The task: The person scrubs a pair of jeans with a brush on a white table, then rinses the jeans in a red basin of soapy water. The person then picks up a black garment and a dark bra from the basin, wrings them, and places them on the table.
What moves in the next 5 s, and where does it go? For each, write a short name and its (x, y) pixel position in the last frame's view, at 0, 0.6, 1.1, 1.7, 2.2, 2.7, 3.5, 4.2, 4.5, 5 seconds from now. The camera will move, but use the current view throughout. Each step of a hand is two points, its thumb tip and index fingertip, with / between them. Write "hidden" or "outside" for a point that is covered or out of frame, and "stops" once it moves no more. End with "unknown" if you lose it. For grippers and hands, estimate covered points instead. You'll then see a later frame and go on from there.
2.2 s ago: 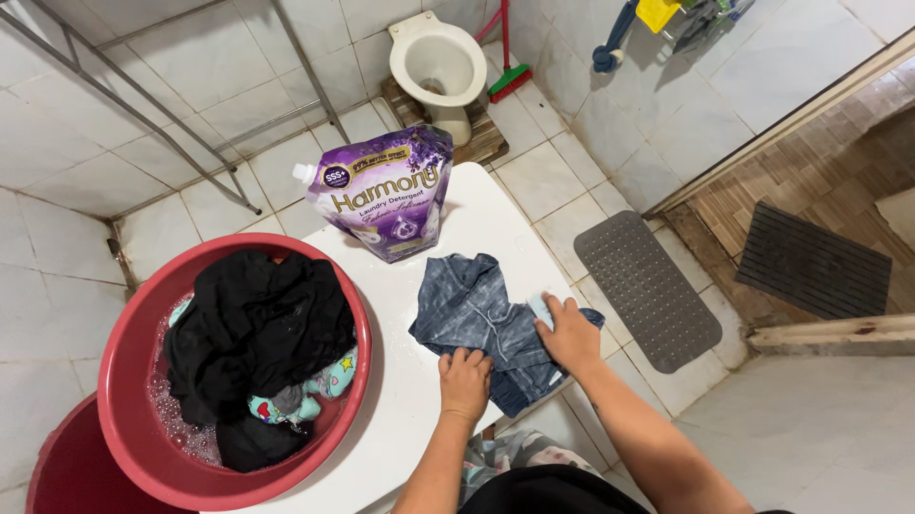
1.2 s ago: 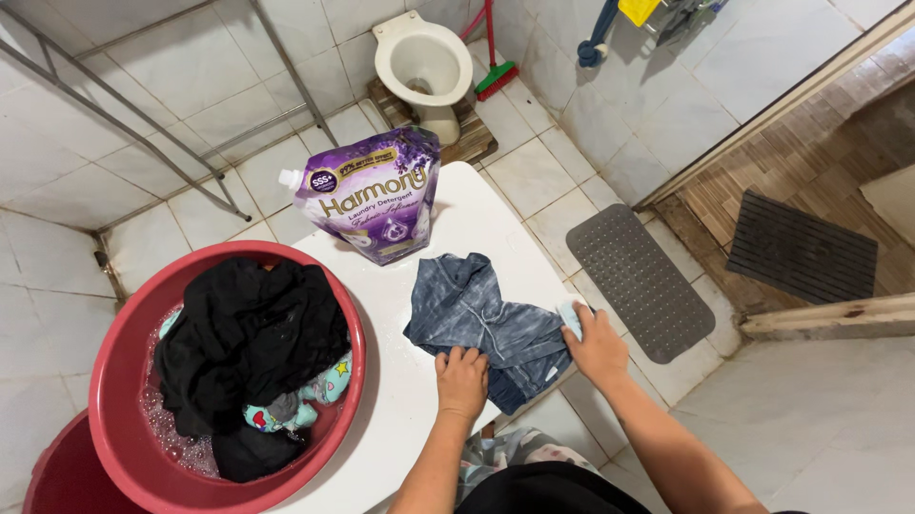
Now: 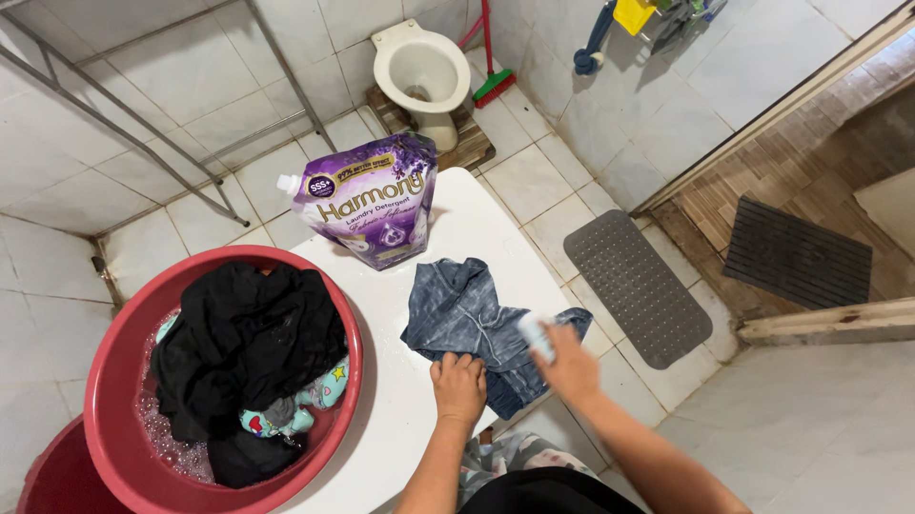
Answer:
blue denim-look shorts: (479, 327) (475, 320) (479, 318) (477, 325) (477, 326) (481, 328) (480, 324) (474, 287) (482, 288) (485, 292)
light blue scrub brush: (540, 340) (498, 347) (486, 344) (506, 308) (509, 299) (514, 298) (529, 318) (526, 253) (526, 273) (479, 329)
left hand: (483, 371)/(483, 366) (482, 370)/(481, 364) (483, 369)/(481, 366) (484, 370)/(483, 365) (484, 371)/(483, 366) (485, 373)/(484, 368) (463, 322)/(453, 297) (449, 286)/(445, 287) (455, 321)/(451, 320) (467, 346)/(461, 347)
right hand: (530, 354)/(540, 325) (497, 364)/(494, 330) (485, 360)/(479, 330) (499, 324)/(498, 295) (505, 313)/(504, 285) (504, 310)/(506, 283) (517, 331)/(535, 293) (519, 277)/(530, 217) (522, 301)/(529, 242) (483, 352)/(466, 329)

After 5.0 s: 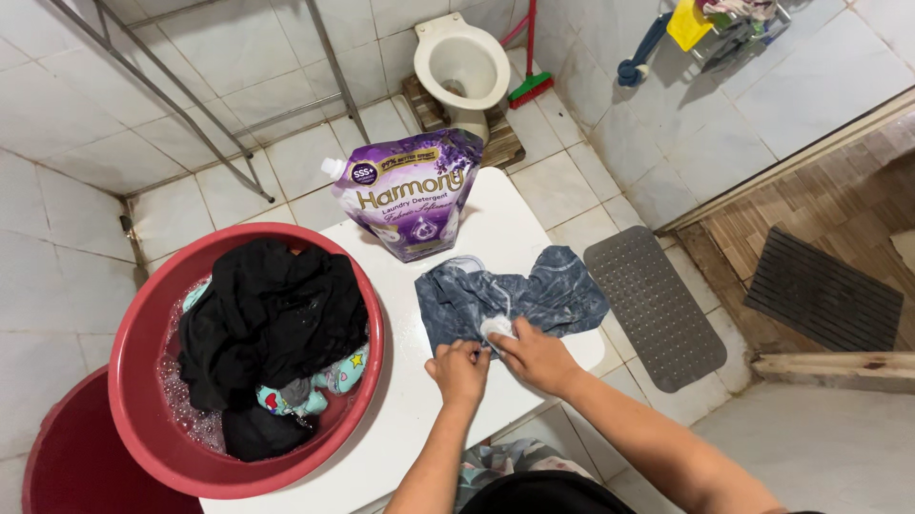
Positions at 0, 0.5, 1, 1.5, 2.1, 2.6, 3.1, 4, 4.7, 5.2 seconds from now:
blue denim-look shorts: (512, 298) (509, 303) (512, 301) (512, 298) (521, 292) (559, 276) (511, 306) (504, 297) stops
light blue scrub brush: (503, 336) (523, 300) (546, 307) (544, 309) (546, 327) (672, 256) (554, 243) (550, 305) (555, 296) (472, 337)
left hand: (488, 351)/(481, 351) (485, 354)/(482, 356) (485, 351)/(481, 355) (484, 346)/(481, 350) (525, 307)/(518, 312) (557, 295)/(551, 300) (462, 291)/(460, 296) (451, 324)/(445, 325) (465, 289)/(461, 288) (448, 351)/(447, 360)
right hand: (505, 359)/(491, 334) (528, 324)/(508, 294) (544, 334)/(533, 298) (544, 339)/(536, 303) (542, 341)/(556, 306) (671, 265)/(665, 229) (549, 252)/(561, 218) (541, 319)/(556, 289) (544, 295)/(568, 276) (474, 358)/(472, 315)

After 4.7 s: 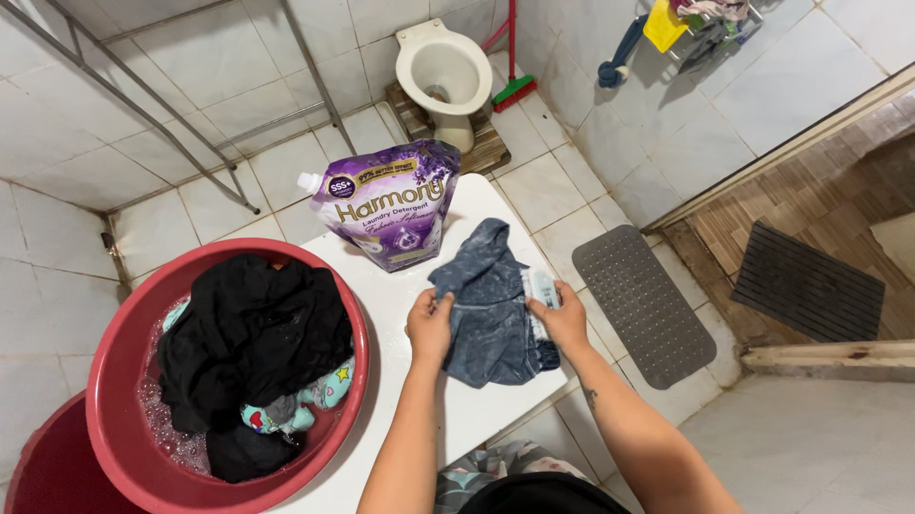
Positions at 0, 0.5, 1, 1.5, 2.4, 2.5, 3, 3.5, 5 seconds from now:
blue denim-look shorts: (490, 306) (484, 307) (483, 308) (484, 313) (453, 373) (451, 375) (437, 372) (269, 361) (286, 390)
light blue scrub brush: (542, 300) (459, 344) (462, 343) (469, 336) (528, 299) stops
left hand: (450, 297)/(447, 296) (436, 359)/(435, 368) (438, 367)/(437, 376) (443, 374)/(439, 384) (424, 431)/(398, 425) (427, 433)/(394, 417) (436, 418)/(423, 407) (265, 416)/(162, 377) (321, 419)/(300, 398)
right hand: (529, 300)/(553, 280) (461, 366)/(457, 323) (467, 361)/(464, 324) (468, 359)/(466, 322) (497, 337)/(509, 306) (490, 360)/(503, 320) (479, 352)/(476, 336) (347, 350)/(306, 321) (332, 372)/(325, 371)

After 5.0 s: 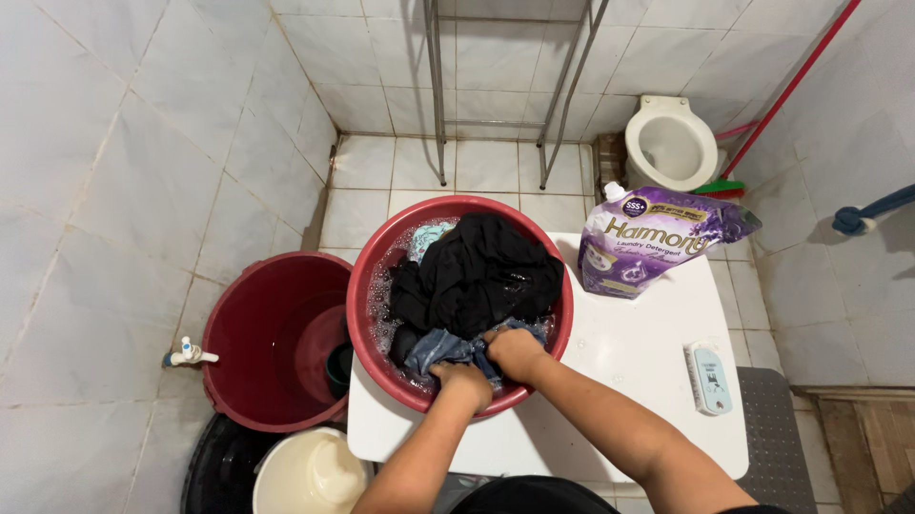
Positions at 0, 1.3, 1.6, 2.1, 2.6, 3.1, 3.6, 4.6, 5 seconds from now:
blue denim-look shorts: (460, 353) (456, 357) (454, 356) (512, 314) (474, 269) (484, 262) (493, 265) (512, 272) (517, 265)
left hand: (481, 392)/(465, 365) (487, 364)/(490, 360) (488, 369)/(494, 365) (506, 272)/(512, 257) (425, 268)/(414, 245) (513, 326)/(453, 223) (502, 263)/(480, 239) (525, 267)/(512, 254) (530, 267)/(513, 249)
right hand: (504, 358)/(497, 354) (514, 366)/(512, 361) (520, 360)/(501, 349) (526, 350)/(541, 262) (509, 268)/(517, 252) (488, 299)/(487, 256) (480, 300)/(516, 229) (492, 258)/(518, 264) (499, 281)/(526, 233)

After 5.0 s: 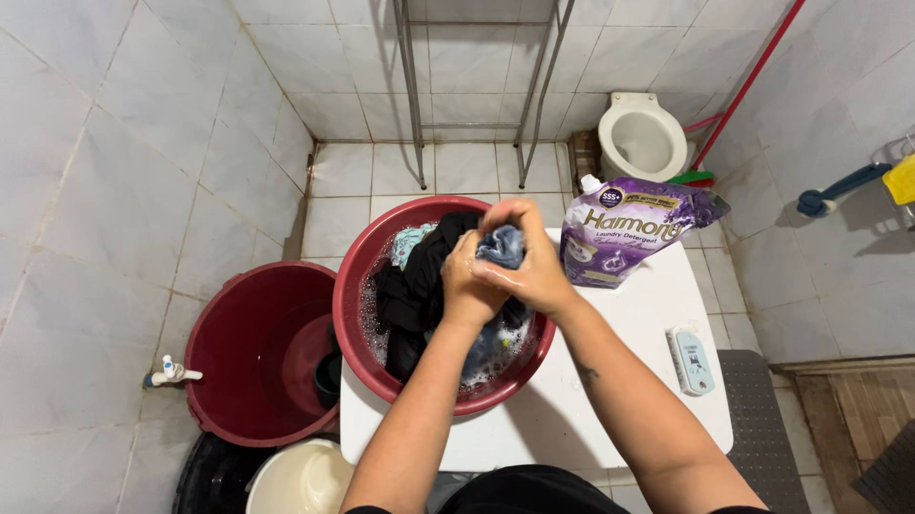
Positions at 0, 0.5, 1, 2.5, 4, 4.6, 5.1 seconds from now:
blue denim-look shorts: (499, 254) (502, 283) (475, 290) (473, 317) (625, 321) (743, 301) (725, 279)
left hand: (511, 256)/(494, 239) (533, 300)/(523, 277) (485, 296)/(457, 268) (490, 329)/(489, 302) (594, 309)/(582, 283) (680, 311)/(666, 284) (682, 321)/(674, 287)
right hand: (482, 270)/(506, 221) (557, 271)/(504, 281) (509, 261)/(515, 257) (434, 373)/(437, 366) (589, 370)/(636, 310) (704, 310)/(702, 298) (694, 277)/(671, 284)

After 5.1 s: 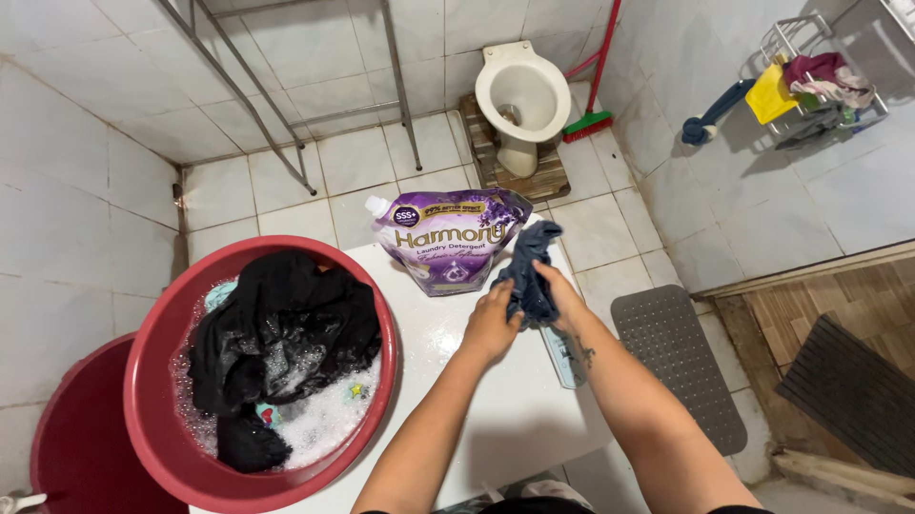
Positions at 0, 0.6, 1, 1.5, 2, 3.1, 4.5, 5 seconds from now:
blue denim-look shorts: (530, 276) (518, 279) (487, 284) (434, 321) stops
black garment: (284, 327) (284, 327) (284, 327) (276, 319) (278, 304) (175, 288) (289, 368) (251, 338)
left hand: (521, 315)/(511, 279) (505, 335)/(495, 301) (384, 368)/(383, 357) (226, 384)/(180, 364) (143, 352)/(132, 342) outside (307, 426)/(309, 429) (74, 379)/(76, 356)
right hand: (533, 263)/(517, 271) (534, 260)/(548, 254) (511, 277)/(522, 264) (296, 324)/(285, 278) (298, 246)/(301, 242) (242, 179)/(239, 170) (322, 388)/(304, 383) (264, 294)/(263, 265)

